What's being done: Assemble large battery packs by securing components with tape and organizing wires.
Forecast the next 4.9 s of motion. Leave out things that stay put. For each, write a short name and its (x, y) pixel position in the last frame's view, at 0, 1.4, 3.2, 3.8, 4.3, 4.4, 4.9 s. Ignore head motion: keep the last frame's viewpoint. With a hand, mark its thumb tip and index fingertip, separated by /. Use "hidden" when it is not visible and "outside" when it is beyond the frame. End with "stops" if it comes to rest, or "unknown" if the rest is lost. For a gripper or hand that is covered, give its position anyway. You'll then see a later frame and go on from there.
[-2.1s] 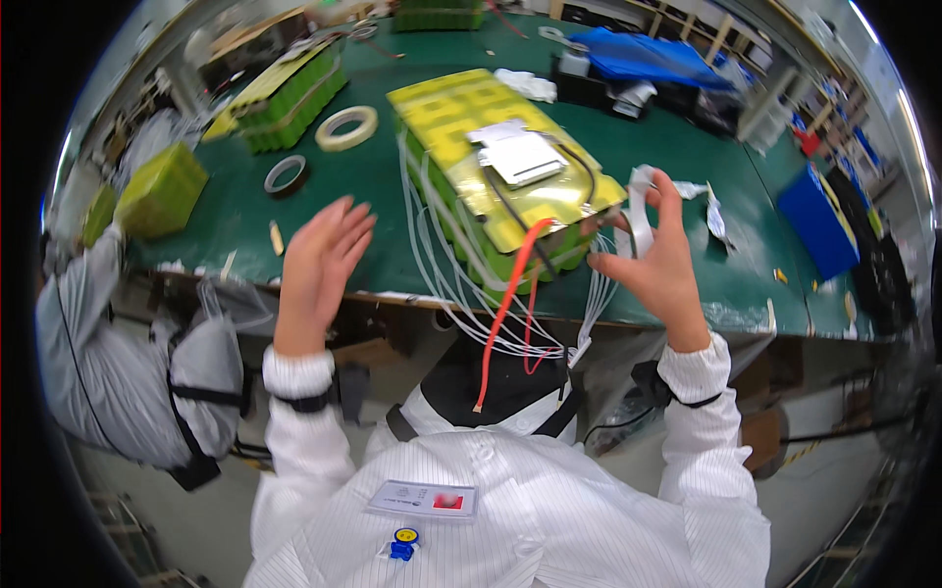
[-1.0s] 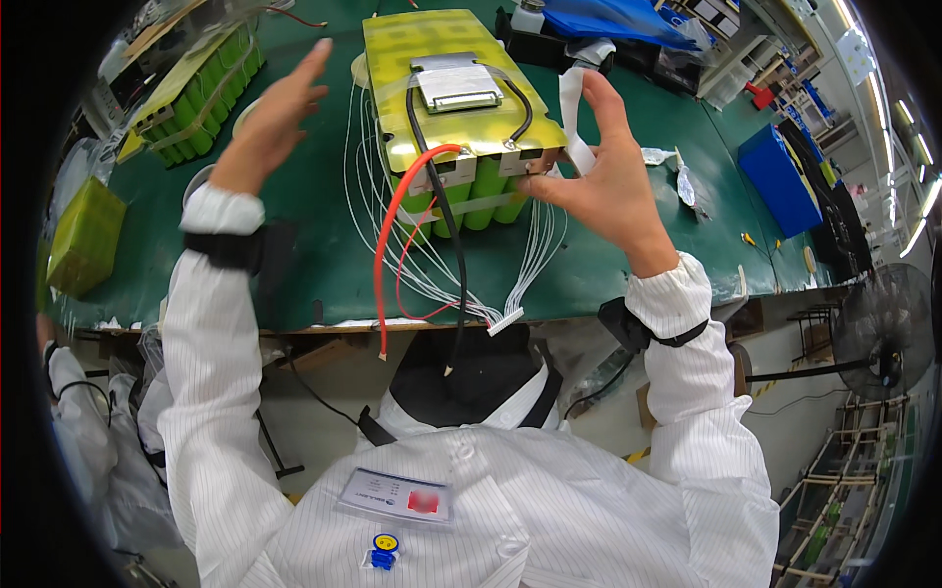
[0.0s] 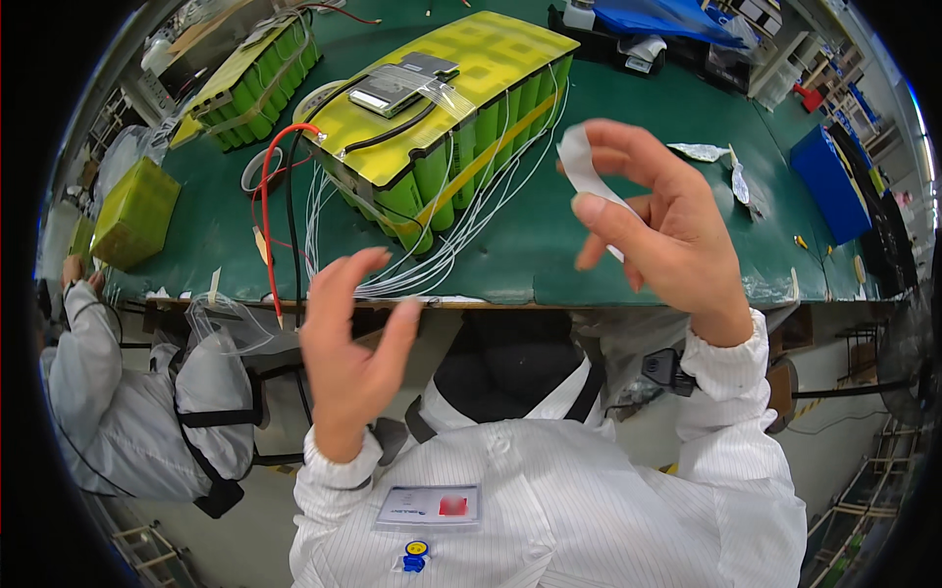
white tape roll: (596, 191) (464, 252) (504, 271) (505, 271) (503, 269) (505, 270) (512, 261)
left hand: (402, 298)/(373, 251) (447, 251)/(443, 241) (408, 230)/(400, 225) (410, 230)/(401, 225) (409, 228)/(399, 223) (409, 227)/(400, 224) (390, 226)/(382, 220)
right hand: (578, 203)/(581, 126) (492, 267)/(461, 214) (482, 268)/(487, 257) (485, 267)/(490, 255) (484, 265)/(489, 252) (486, 264)/(491, 251) (494, 256)/(497, 246)

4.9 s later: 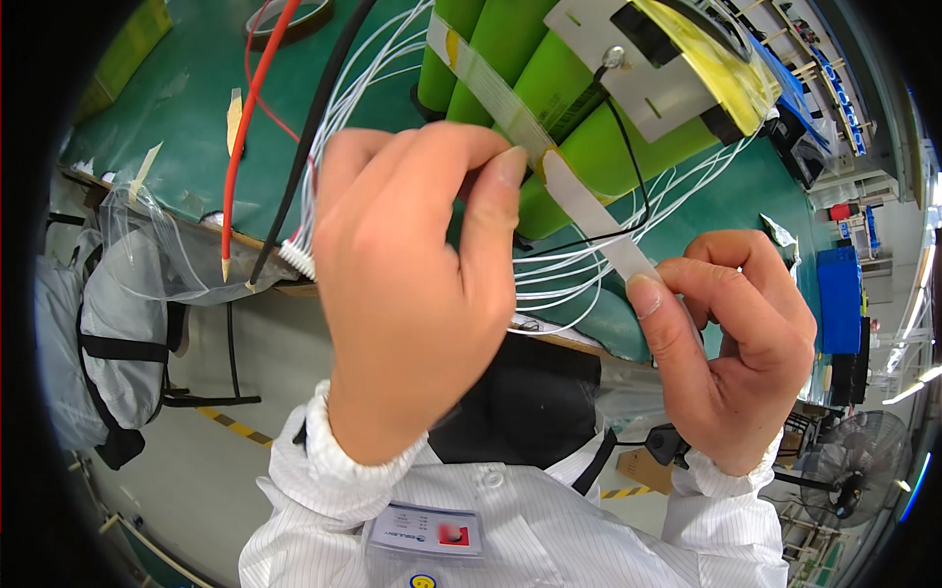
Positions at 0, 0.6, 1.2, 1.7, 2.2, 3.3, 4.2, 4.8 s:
green battery pack with yellow top and circuit board: (596, 88) (596, 88) (596, 88) (596, 88) (596, 88) (596, 88) (495, 49) (678, 159)
white tape roll: (677, 312) hidden hidden (698, 230) (763, 259) (736, 142) (754, 176) (778, 295)
left hand: (498, 167)/(480, 149) (575, 255)/(511, 149) (514, 176)/(387, 53) (491, 172)/(342, 19) (566, 314)/(577, 237) (791, 21)/outside (681, 55)/outside (766, 195)/(786, 127)
right hand: (646, 290)/(664, 280) (630, 243)/(645, 225) (615, 240)/(626, 219) (686, 266)/(702, 221) (743, 300)/(762, 254) (728, 166)/(738, 157) (744, 201)/(751, 192) (755, 339)/(773, 325)

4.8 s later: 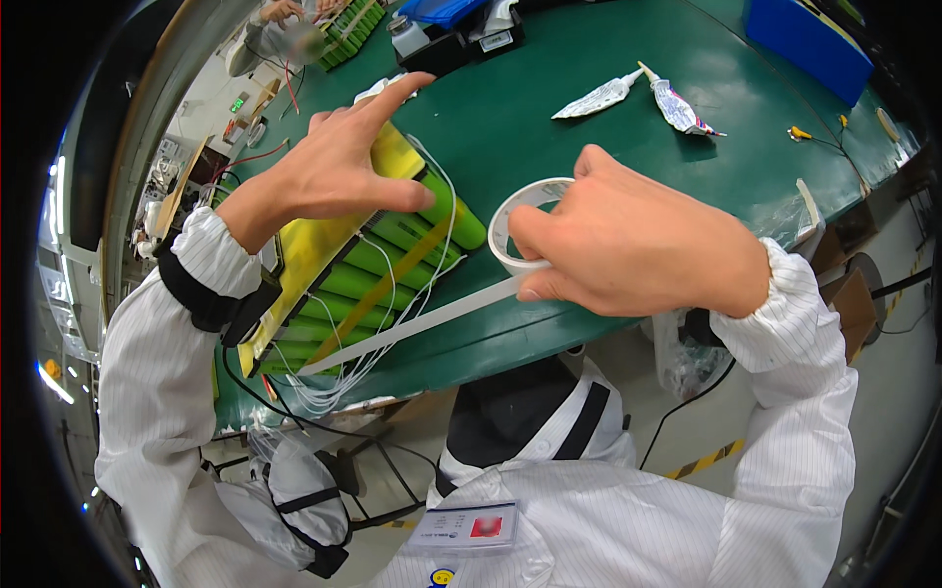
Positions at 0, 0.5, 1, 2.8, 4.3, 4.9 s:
green battery pack with yellow top and circuit board: (361, 265) (369, 225) stops
white tape roll: (533, 226) (548, 220) (518, 181) hidden (574, 252) (561, 252)
left hand: (414, 198)/(423, 78) (421, 326)/(412, 197) (377, 366)/(357, 334) (441, 294)/(425, 259) (479, 299)/(479, 276) (475, 306)/(478, 280)
right hand: (541, 293)/(566, 254) (560, 284)/(585, 255) (539, 254)/(556, 246) (601, 292)/(615, 285) (559, 312)/(529, 281) (532, 300)/(531, 274)

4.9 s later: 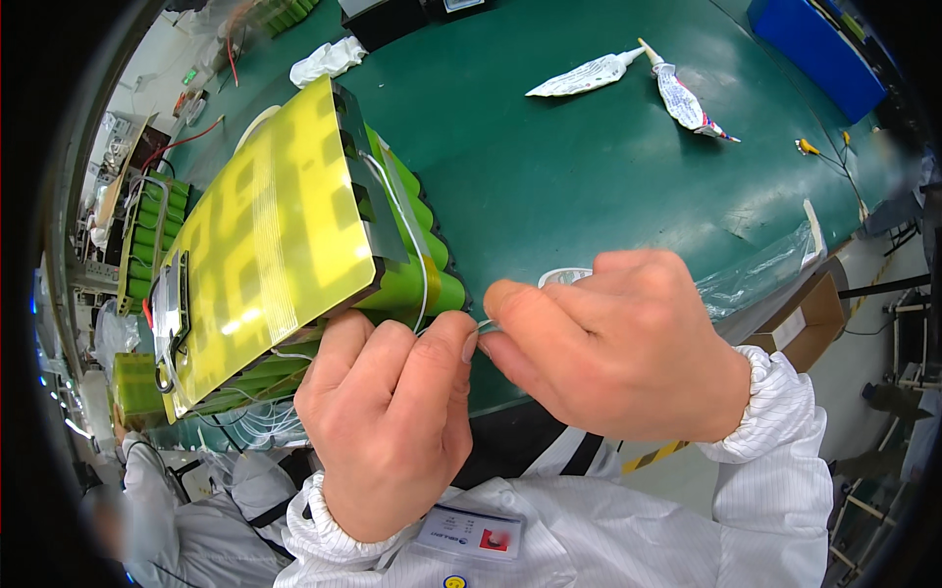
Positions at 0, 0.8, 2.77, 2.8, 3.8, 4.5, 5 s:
white tape roll: (568, 284) hidden hidden hidden (608, 176) (599, 195) (599, 195)
white tape strip: (480, 326) hidden (501, 355) (500, 357) (310, 437) (327, 433) (358, 451)
left hand: (453, 351)/(459, 324) (443, 348)/(438, 338) (473, 373)/(476, 357) (471, 372)/(476, 357) (487, 360)/(485, 353) (500, 448)/(474, 435) (314, 439)/(274, 418)
right hand: (525, 341)/(530, 314) (500, 359)/(529, 344) (541, 362)/(578, 353) (542, 359)/(573, 351) (590, 172)/(569, 125) (572, 413)/(566, 421) (580, 546)/(577, 560)

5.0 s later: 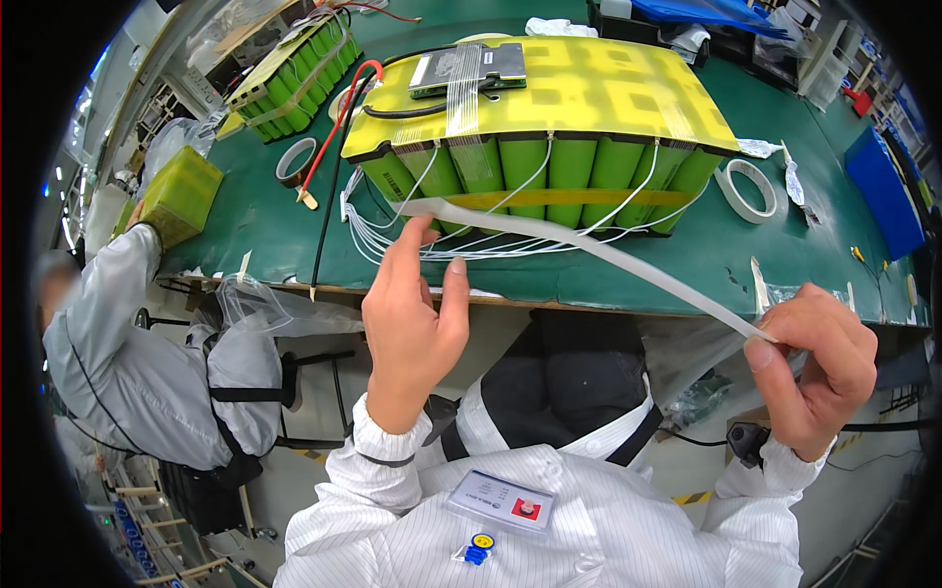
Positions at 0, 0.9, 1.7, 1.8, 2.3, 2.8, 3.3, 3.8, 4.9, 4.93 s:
white tape strip: (589, 245) (575, 299) (536, 331) (514, 314) (521, 333) (518, 294) (514, 267) (526, 244) (529, 231) (532, 234)
bundle of thin white wires: (486, 248) (529, 314) (533, 290) (531, 284) (537, 298) (524, 332) (524, 328) (523, 343) (546, 334) (543, 335)
left hand: (453, 267)/(428, 226) (527, 321)/(515, 293) (472, 270)/(456, 220) (481, 269)/(467, 218) (489, 282)/(478, 226) (494, 272)/(475, 205) (489, 234)/(487, 197) (513, 290)/(483, 236) (531, 350)/(524, 333) (527, 348)/(520, 334)
right hand: (756, 348)/(770, 335) (744, 427)/(764, 402) (705, 460)/(808, 373) (814, 393)/(872, 318) (567, 209)/(533, 195) (544, 201)/(514, 222) (549, 217)/(525, 258) (530, 257)/(545, 261) (565, 251)/(565, 240) (568, 250)/(570, 236)

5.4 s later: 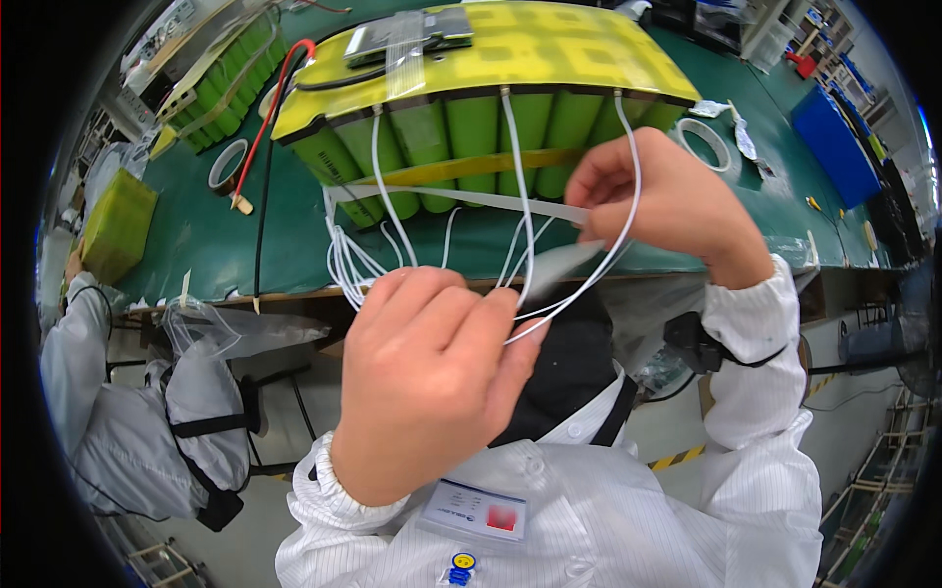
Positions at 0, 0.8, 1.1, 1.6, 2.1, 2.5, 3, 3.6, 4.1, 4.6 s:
white tape strip: (508, 201) (490, 194) (505, 194) (509, 186) (481, 194) (482, 193) (504, 180) (509, 184) (517, 182) (514, 175)
bundle of thin white wires: (515, 301) (422, 278) (454, 275) (390, 303) (393, 285) (394, 281) (419, 288) (404, 296) (400, 311) (396, 310)
left hand: (507, 330)/(502, 305) (427, 297)/(386, 264) (437, 292)/(392, 272) (265, 264)/(265, 297) (290, 236)/(286, 267) (315, 213)/(298, 240) (349, 213)/(294, 238) (320, 207)/(257, 194) (347, 200)/(248, 163) (371, 180)/(261, 146)
right hand: (592, 228)/(585, 214) (650, 204)/(663, 212) (656, 196)/(667, 202) (622, 191)/(634, 194) (639, 182)/(653, 184) (640, 176)/(655, 180) (637, 182)/(645, 182) (632, 186)/(635, 183) (637, 185)/(637, 180) (609, 182)/(627, 180)

